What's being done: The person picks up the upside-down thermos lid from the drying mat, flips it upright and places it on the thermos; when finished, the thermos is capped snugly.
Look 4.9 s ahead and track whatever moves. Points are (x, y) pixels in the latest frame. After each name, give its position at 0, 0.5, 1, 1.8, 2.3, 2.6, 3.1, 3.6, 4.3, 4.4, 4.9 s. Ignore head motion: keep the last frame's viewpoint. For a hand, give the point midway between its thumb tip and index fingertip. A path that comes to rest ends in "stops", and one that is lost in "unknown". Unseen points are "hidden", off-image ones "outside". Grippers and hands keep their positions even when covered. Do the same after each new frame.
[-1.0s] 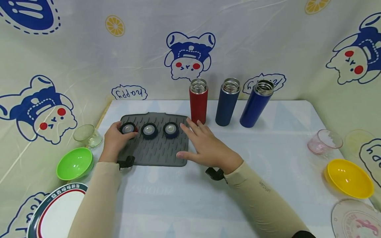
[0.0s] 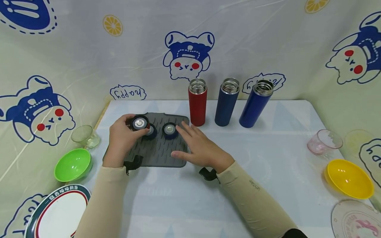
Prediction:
red thermos lid: (140, 124) (169, 129) (185, 132) (188, 131) (188, 130) (182, 119) (180, 88) (188, 78) (197, 82) stops
left hand: (140, 122) (168, 129) (186, 133) (185, 129) (186, 130) (180, 118) (178, 87) (185, 76) (196, 81) stops
right hand: (173, 140) (176, 132) (185, 130) (189, 131) (192, 129) (199, 122) (200, 115) (197, 107) stops

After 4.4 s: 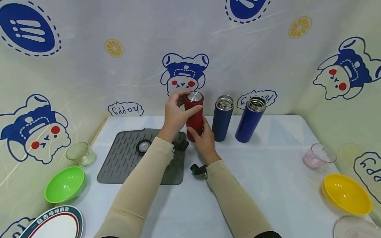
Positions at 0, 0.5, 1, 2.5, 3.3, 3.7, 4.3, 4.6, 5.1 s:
left hand: (193, 98) (192, 98) (191, 99) (196, 92) stops

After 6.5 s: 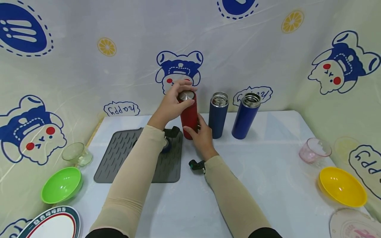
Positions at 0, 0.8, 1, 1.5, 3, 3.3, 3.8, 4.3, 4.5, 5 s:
dark blue thermos lid: hidden hidden hidden hidden (141, 146) (141, 146) (141, 146) (141, 145) (141, 142) (145, 135)
left hand: (191, 91) (190, 94) (190, 93) (188, 95) (146, 111) (140, 129) (140, 144) (141, 146) (141, 144) (145, 136)

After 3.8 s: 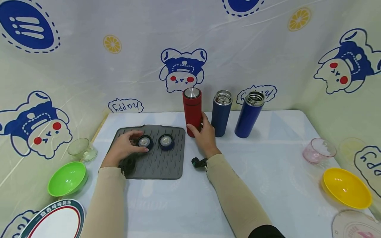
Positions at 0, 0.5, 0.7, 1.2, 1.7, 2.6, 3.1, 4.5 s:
dark blue thermos lid: (145, 143) (145, 142) (144, 139) (149, 132) (155, 127) (169, 126) (175, 128) (173, 110)
left hand: (144, 141) (144, 143) (144, 141) (149, 133) (155, 128) (171, 126) (174, 122) (173, 108)
right hand: (193, 117) (192, 117) (192, 118) (193, 118) (196, 112) (176, 123) (178, 125) (216, 104)

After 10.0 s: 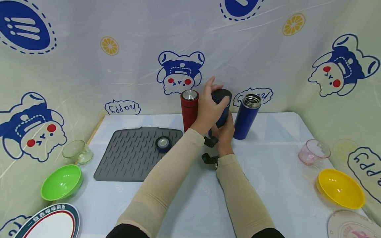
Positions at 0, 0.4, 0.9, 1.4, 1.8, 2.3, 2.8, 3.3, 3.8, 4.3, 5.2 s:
left hand: (221, 85) (225, 88) (223, 92) stops

